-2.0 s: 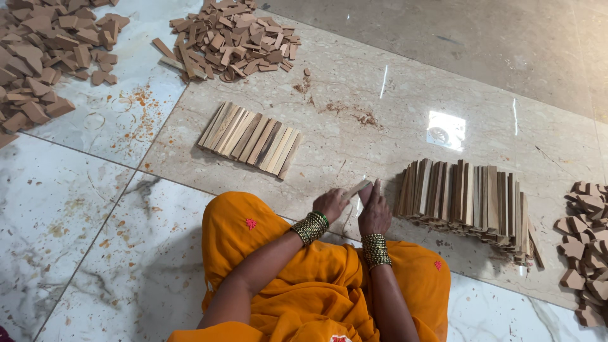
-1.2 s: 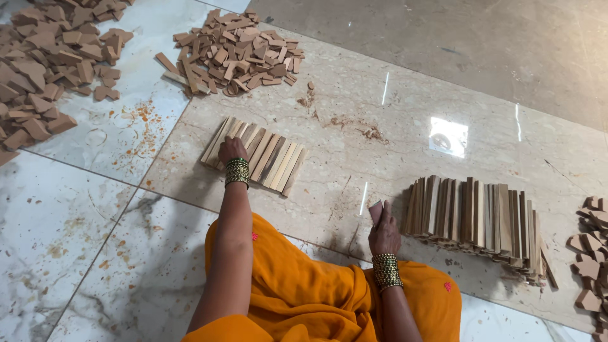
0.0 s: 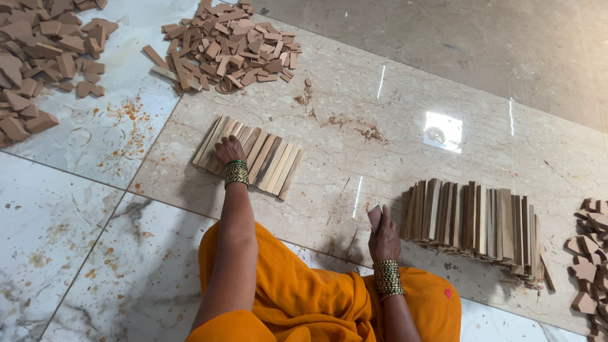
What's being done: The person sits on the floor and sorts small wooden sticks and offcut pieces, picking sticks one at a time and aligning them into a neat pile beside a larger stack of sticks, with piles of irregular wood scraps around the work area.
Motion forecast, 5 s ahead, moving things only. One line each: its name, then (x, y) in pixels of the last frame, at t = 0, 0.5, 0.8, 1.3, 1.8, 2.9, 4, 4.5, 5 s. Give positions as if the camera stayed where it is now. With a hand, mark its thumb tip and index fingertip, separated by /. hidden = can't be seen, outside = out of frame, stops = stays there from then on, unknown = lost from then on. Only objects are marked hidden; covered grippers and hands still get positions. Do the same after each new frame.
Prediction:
left hand: (233, 140)/(229, 139) (281, 140)/(275, 113) (283, 141)/(272, 116) (282, 140)/(268, 115) (290, 144)/(278, 118) (296, 146)/(285, 136) (315, 160)/(308, 145) (310, 160)/(302, 148) (313, 168)/(310, 148)

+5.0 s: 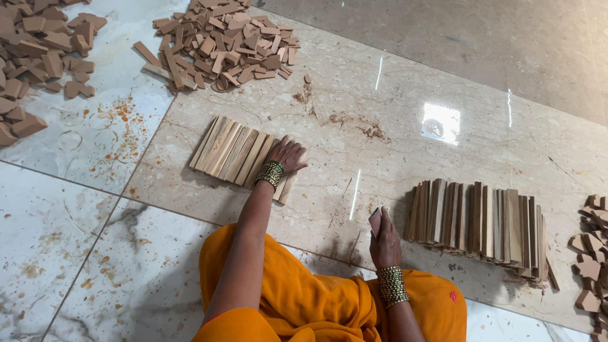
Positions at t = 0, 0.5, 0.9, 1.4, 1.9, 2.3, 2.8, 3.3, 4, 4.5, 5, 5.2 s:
small sandpaper block: (375, 220) (376, 217) (379, 215) (379, 214) (381, 213) (384, 212) (404, 213) (455, 214) (465, 222) (465, 218) (474, 232) (377, 218)
light brown wooden stick: hidden hidden hidden hidden hidden hidden hidden (472, 200) (471, 202) (470, 200) (465, 187) (355, 191)
left hand: (313, 166)/(309, 145) (299, 202)/(318, 157) (277, 205)/(312, 183) (275, 191)/(307, 174) (275, 187)/(305, 169) (310, 213)/(308, 199) (330, 245)/(330, 227) (331, 244)/(330, 228) (338, 243)/(338, 228) (342, 243)/(342, 226) (358, 237)/(359, 222) (350, 205)/(353, 195)
right hand: (373, 231)/(385, 207) (373, 229)/(386, 204) (376, 225)/(390, 203) (375, 225)/(391, 201) (376, 225)/(393, 200) (379, 218)/(396, 198) (403, 224)/(418, 208) (454, 231)/(473, 215) (462, 234)/(485, 225) (460, 231)/(484, 223) (467, 223)/(471, 222) (373, 220)/(393, 204)

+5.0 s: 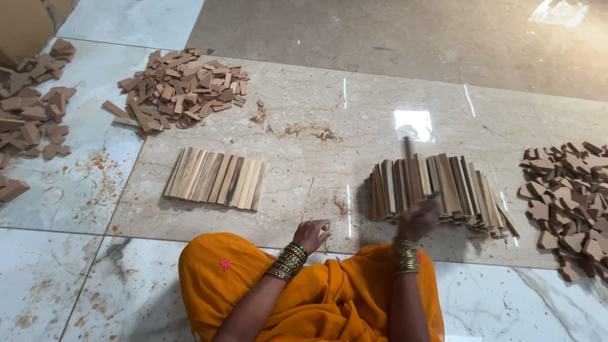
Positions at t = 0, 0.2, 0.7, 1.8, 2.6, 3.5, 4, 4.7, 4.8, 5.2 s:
small sandpaper block: (429, 201) (345, 210) (308, 223) (337, 203) (339, 206) (342, 213) stops
light brown wooden stick: (411, 164) (320, 190) (298, 204) (329, 220) (262, 165) (191, 172) stops
left hand: (334, 233)/(333, 219) (317, 202)/(320, 194) (293, 192)/(294, 181) (333, 227)/(331, 214) (262, 171)/(254, 161) (195, 175)/(193, 171) (188, 176)/(186, 176) (183, 175)/(182, 175) stops
right hand: (422, 195)/(425, 193) (342, 212)/(356, 194) (315, 228)/(311, 209) (346, 206)/(339, 185) (338, 214)/(338, 190) (343, 224)/(342, 200) stops

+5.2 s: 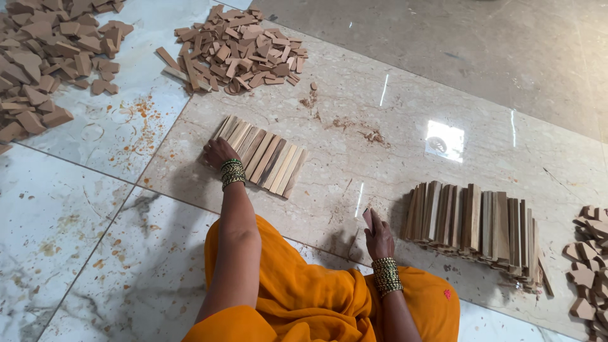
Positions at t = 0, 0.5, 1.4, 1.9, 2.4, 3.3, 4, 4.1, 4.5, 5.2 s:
small sandpaper block: (368, 218) (385, 215) (453, 228) (456, 229) (327, 231) (397, 215) (367, 206) (393, 206) (389, 211) (387, 217)
tan wooden stick: (472, 216) (472, 216) (466, 209) (463, 210) (319, 197) (358, 231) (351, 234) (361, 235) (326, 168) (233, 143)
left hand: (222, 138)/(218, 136) (278, 150)/(275, 136) (327, 221)/(333, 209) (338, 220)/(342, 210) (319, 181)/(330, 181) (363, 235)/(364, 213) (359, 220)/(369, 211) (366, 231)/(376, 220) (333, 168)/(333, 172) (232, 143)/(233, 142)
right hand: (364, 229)/(372, 205) (386, 223)/(390, 205) (450, 243)/(467, 230) (443, 230)/(463, 229) (322, 230)/(330, 215) (389, 220)/(406, 203) (368, 208)/(368, 191) (393, 211)/(398, 188) (387, 222)/(399, 193) (385, 229)/(393, 201)

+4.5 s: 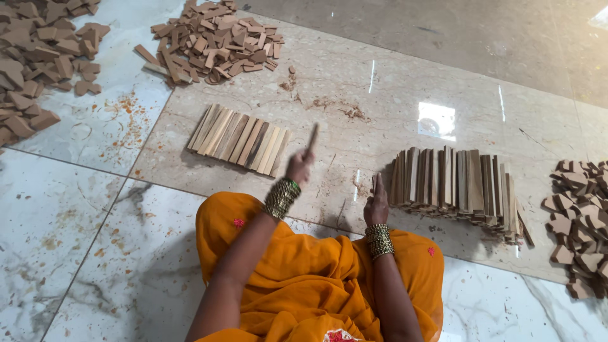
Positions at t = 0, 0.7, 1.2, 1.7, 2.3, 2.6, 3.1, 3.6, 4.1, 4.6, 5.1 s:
tan wooden stick: (309, 148) (218, 133) (221, 133) hidden hidden hidden hidden hidden hidden hidden hidden
left hand: (316, 147)/(317, 152) (217, 133)/(218, 132) (218, 128)/(216, 124) (246, 125)/(234, 114) (248, 118)/(243, 110) (260, 114)/(259, 104) (270, 120)/(270, 110) (286, 130)/(287, 121) (309, 156)/(312, 147) (327, 181)/(330, 173) (328, 182)/(331, 174)
right hand: (374, 195)/(381, 165) (373, 203)/(377, 174) (371, 206)/(376, 180) (364, 201)/(377, 179) (363, 194)/(374, 173) (360, 194)/(372, 171) (360, 196)/(371, 175) (361, 198)/(370, 176) (354, 198)/(369, 176) stops

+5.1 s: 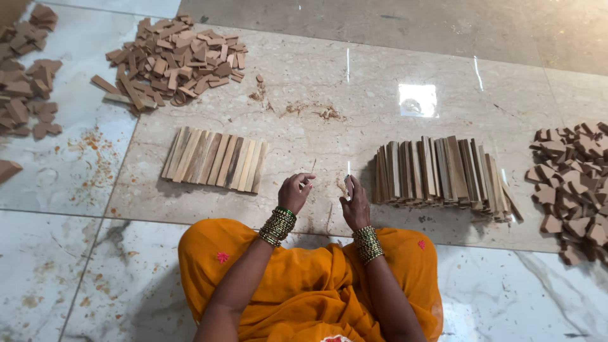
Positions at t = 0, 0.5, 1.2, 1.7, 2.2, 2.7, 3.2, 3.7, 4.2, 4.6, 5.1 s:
small sandpaper block: (349, 184) (347, 181) (346, 184) (345, 185) (344, 186) (402, 177) (379, 175) (385, 173) (381, 174) (387, 174) (371, 181)
thin brown wooden stick: hidden hidden hidden hidden hidden hidden hidden hidden (393, 165) (394, 164) (359, 164)
left hand: (312, 185)/(314, 176) (311, 181)/(313, 172) (308, 185)/(309, 176) (304, 188)/(306, 179) (305, 189)/(306, 181) (306, 191)/(308, 182) (310, 191)/(312, 183) (314, 192)/(315, 185) (318, 195)/(320, 188) (322, 194)/(324, 188) (328, 187)/(331, 183)
right hand: (340, 198)/(353, 174) (339, 193)/(351, 169) (340, 193)/(348, 171) (337, 195)/(346, 169) (337, 196)/(347, 170) (398, 182)/(409, 172) (384, 179)/(395, 168) (389, 176)/(401, 165) (389, 176)/(396, 168) (392, 178)/(403, 168) (359, 187)/(371, 176)

